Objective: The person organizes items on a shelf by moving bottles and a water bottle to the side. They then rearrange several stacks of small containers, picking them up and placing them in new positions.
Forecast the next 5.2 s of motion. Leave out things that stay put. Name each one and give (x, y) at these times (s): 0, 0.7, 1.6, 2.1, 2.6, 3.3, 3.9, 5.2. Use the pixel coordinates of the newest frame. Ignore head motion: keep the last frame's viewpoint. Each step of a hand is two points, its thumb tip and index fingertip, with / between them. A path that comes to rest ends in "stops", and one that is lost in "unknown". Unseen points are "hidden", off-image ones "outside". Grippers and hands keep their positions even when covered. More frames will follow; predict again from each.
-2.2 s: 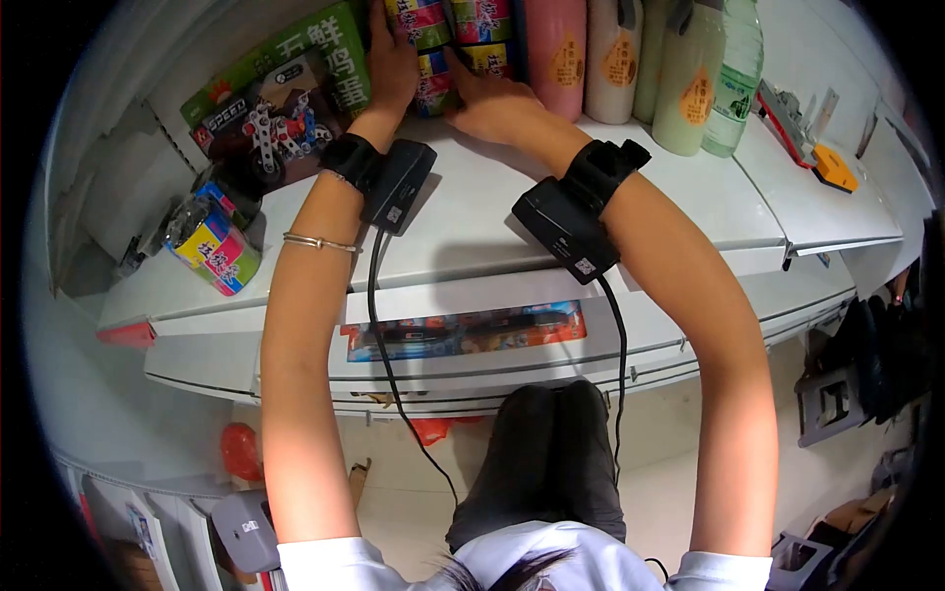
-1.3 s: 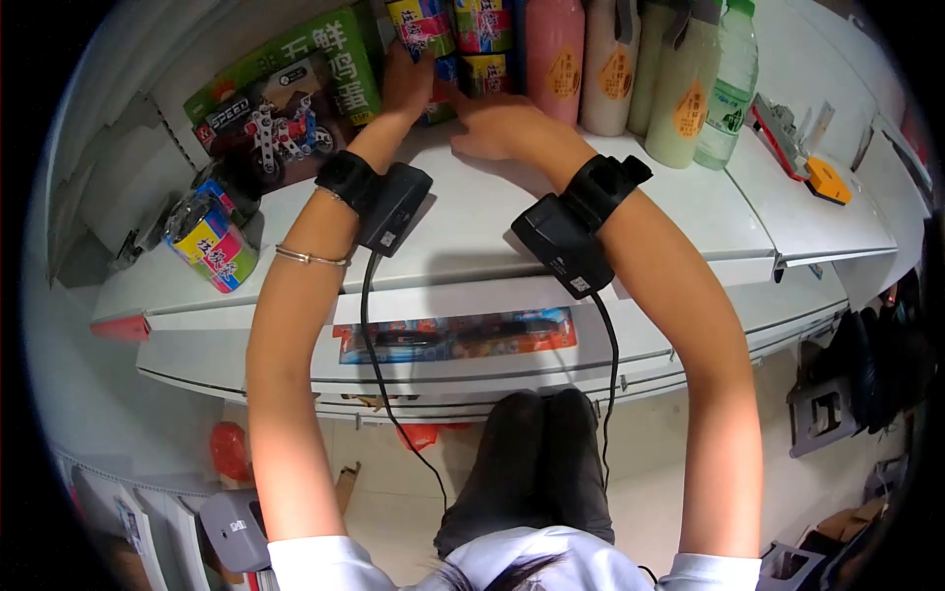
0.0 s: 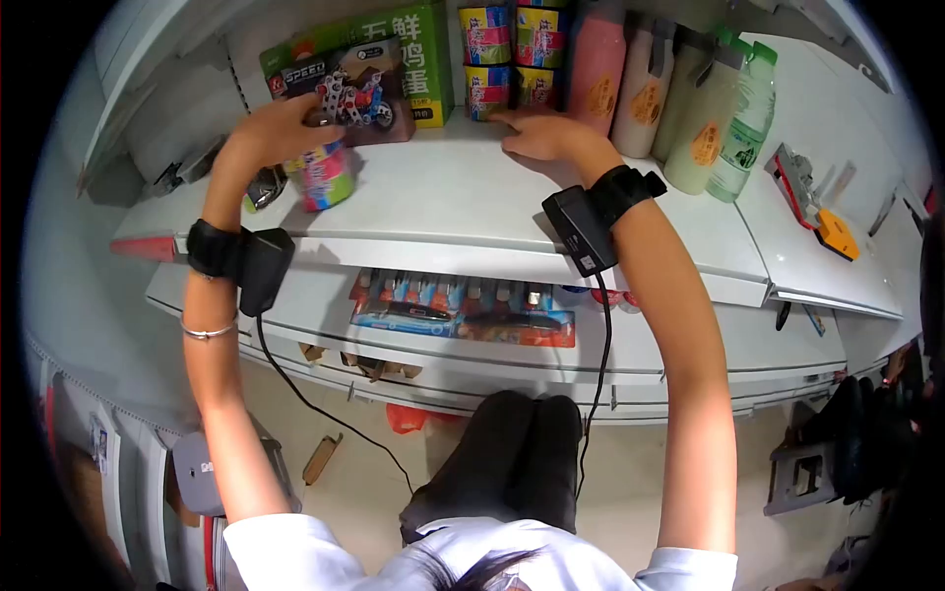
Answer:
small container with multicolored label: (320, 170) (500, 58) outside outside outside outside outside outside
left hand: (340, 130)/(315, 111) (522, 17)/(490, 5) outside outside outside outside outside (286, 81)/(255, 79)
right hand: (510, 145)/(495, 117) (501, 65)/(510, 55) (515, 51)/(517, 35) (490, 83)/(498, 51) (484, 87)/(496, 53) (469, 114)/(469, 81) (465, 139)/(477, 137) (489, 140)/(479, 126)

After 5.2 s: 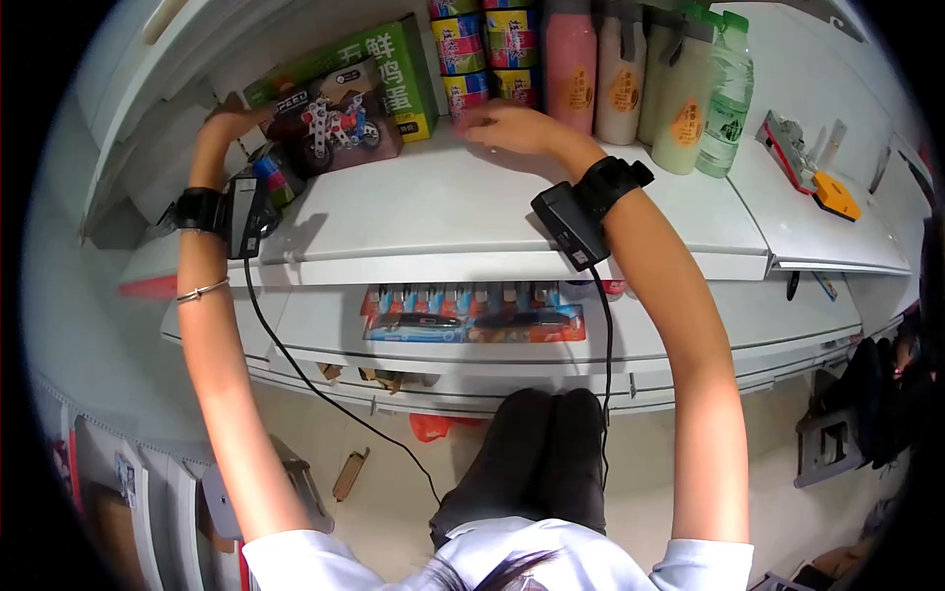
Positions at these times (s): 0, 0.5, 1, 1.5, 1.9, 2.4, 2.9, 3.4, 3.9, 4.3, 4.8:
small container with multicolored label: (276, 176) (287, 181) (444, 138) (508, 113) (506, 116) (520, 123) (539, 136) (504, 132) (496, 139) stops
small container with multicolored label: (260, 211) (258, 214) (383, 170) (461, 134) (450, 138) (431, 140) stops
left hand: (272, 113)/(242, 113) (294, 156)/(272, 155) (458, 121)/(431, 101) (515, 93)/(499, 71) (508, 93)/(496, 68) (485, 114)/(462, 81) (472, 111)/(444, 87) (468, 99)/(484, 79) (482, 119)/(485, 100) (485, 127)/(489, 99) (484, 136)/(488, 102)
right hand: (472, 147)/(462, 134) (471, 142)/(464, 142) (473, 130)/(461, 117) (509, 77)/(508, 67) (501, 73)/(497, 66) (501, 74)/(510, 64) (554, 99)/(556, 96) (510, 90)/(526, 75) (490, 120)/(521, 113) (489, 128)/(526, 113) (489, 146)/(529, 120)

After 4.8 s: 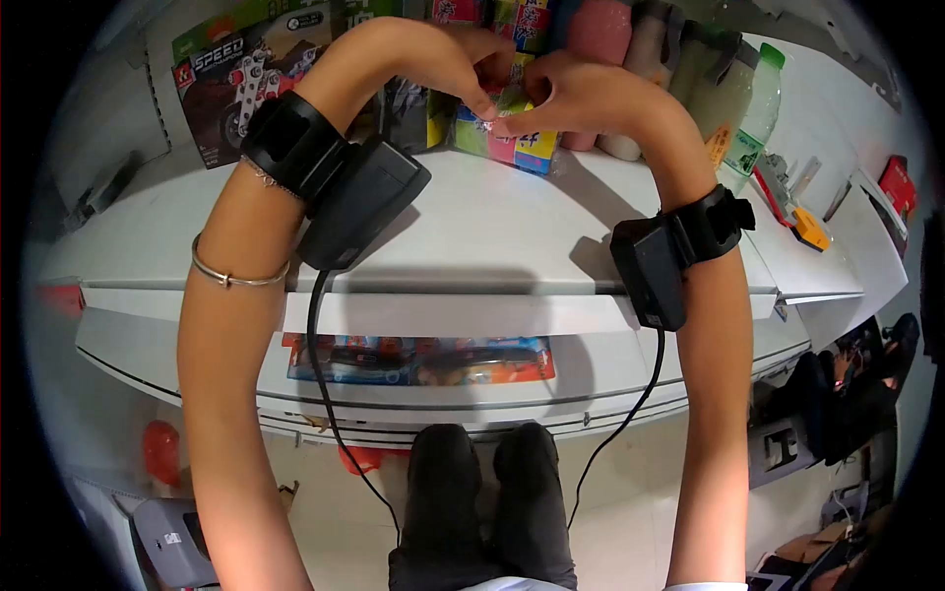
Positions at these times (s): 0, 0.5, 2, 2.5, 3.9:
small container with multicolored label: (506, 130) (508, 126) (523, 53) (520, 94) (522, 99)
small container with multicolored label: (415, 115) (415, 115) (415, 115) (415, 115) outside
left hand: (487, 121)/(494, 80) (486, 127)/(504, 63) (540, 71)/(483, 35) (496, 109)/(462, 79) outside
right hand: (501, 135)/(546, 112) (510, 124)/(544, 99) (536, 32)/outside (533, 87)/(518, 43) (510, 25)/outside

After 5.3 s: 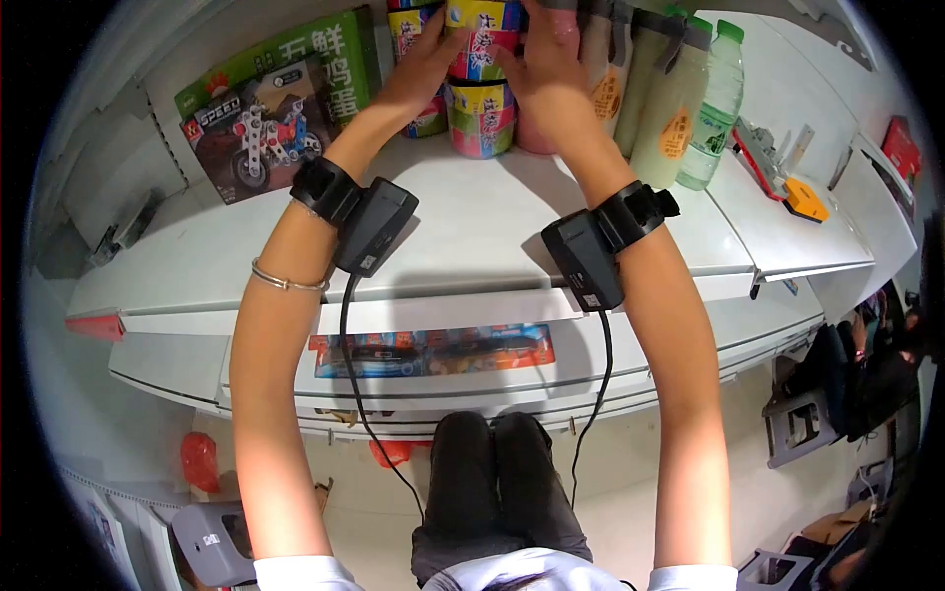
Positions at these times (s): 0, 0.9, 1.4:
left hand: (465, 31)/(444, 10) (462, 47)/(462, 63) (417, 26)/(406, 20)
right hand: (499, 44)/outside (514, 51)/outside (544, 36)/(542, 24)

